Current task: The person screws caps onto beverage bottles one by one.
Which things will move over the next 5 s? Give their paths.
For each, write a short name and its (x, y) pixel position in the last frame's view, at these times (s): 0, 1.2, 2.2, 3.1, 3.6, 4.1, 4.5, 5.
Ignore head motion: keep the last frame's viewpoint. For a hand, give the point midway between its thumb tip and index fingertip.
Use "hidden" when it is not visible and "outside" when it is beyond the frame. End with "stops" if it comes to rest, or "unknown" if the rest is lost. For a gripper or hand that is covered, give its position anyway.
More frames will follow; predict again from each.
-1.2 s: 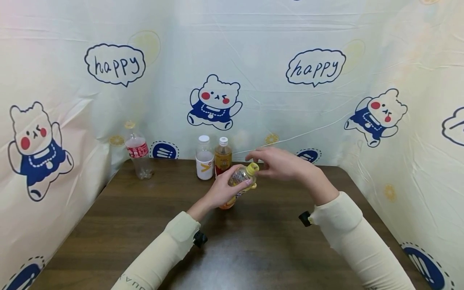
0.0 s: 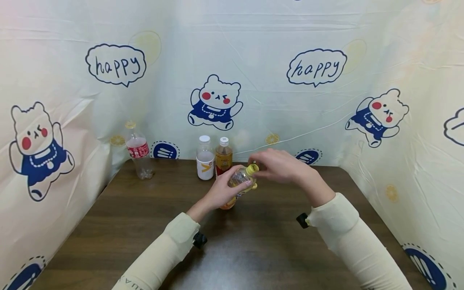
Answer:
yellow-label iced tea bottle: (237, 186) (237, 186) (238, 186) (238, 186) (238, 185) (237, 186) (232, 187) (209, 184)
bright yellow bottle cap: (252, 169) (253, 169) (254, 171) (253, 171) (253, 169) (252, 169) (246, 168) (214, 158)
left hand: (242, 175) (242, 175) (243, 176) (243, 176) (242, 175) (242, 176) (236, 174) (207, 166)
right hand: (243, 174) (250, 167) (245, 171) (244, 171) (242, 173) (242, 172) (243, 172) (257, 178)

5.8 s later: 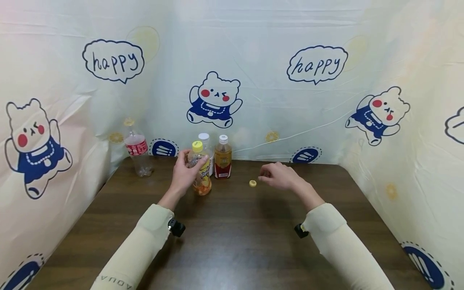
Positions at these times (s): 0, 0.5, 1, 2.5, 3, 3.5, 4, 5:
clear cola bottle with red label: (138, 149) (138, 149) (138, 149) (143, 153) (152, 163) (157, 167) (159, 168) (173, 173)
golden yellow cola cap: (252, 183) (252, 183) (252, 183) (250, 183) (250, 184) (251, 183) (252, 179) (259, 172)
left hand: (192, 152) (184, 153) (135, 136) (135, 132) (150, 144) (158, 152) (160, 154) (173, 159)
right hand: (253, 179) (250, 174) (245, 179) (241, 185) (243, 185) (243, 183) (246, 182) (250, 173)

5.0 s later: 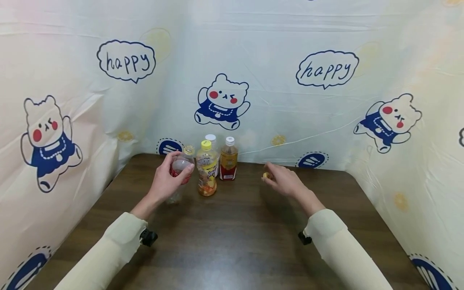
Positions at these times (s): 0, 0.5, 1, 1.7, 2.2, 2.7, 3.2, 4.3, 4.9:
clear cola bottle with red label: (180, 172) (195, 178) (219, 180) (237, 179) (245, 177) (252, 178) stops
golden yellow cola cap: (266, 175) (266, 177) (266, 179) (274, 173) (275, 160) (271, 162) stops
left hand: (180, 159) (197, 164) (223, 170) (243, 171) (252, 168) (259, 171) stops
right hand: (255, 176) (256, 181) (254, 181) (265, 176) (266, 163) stops

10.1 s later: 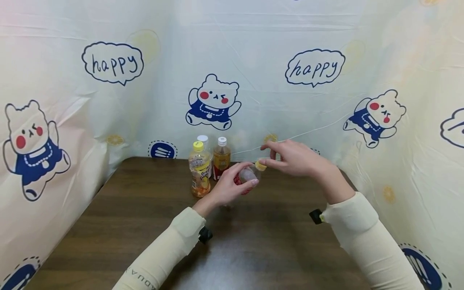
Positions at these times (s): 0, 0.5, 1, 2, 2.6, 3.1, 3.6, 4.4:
right hand: (253, 160) (252, 169) (254, 161) (252, 164) (260, 166) (251, 171) (255, 170) (254, 174)

